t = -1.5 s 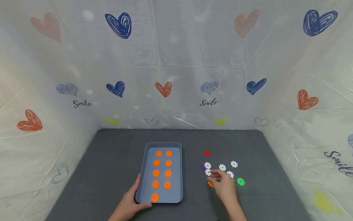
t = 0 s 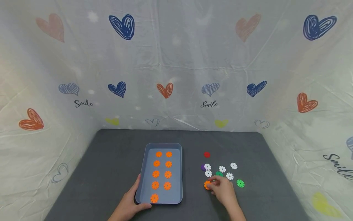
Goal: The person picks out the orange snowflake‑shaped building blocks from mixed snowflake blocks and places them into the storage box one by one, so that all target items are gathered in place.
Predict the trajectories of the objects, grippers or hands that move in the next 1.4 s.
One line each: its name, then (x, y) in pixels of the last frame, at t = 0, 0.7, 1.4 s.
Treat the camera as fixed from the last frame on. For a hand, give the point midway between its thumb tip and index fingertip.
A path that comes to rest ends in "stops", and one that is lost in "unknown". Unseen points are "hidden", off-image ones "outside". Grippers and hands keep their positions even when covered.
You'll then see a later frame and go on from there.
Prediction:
orange snowflake block: (208, 185) (191, 178) (169, 191)
right hand: (206, 183) (190, 176) (167, 190)

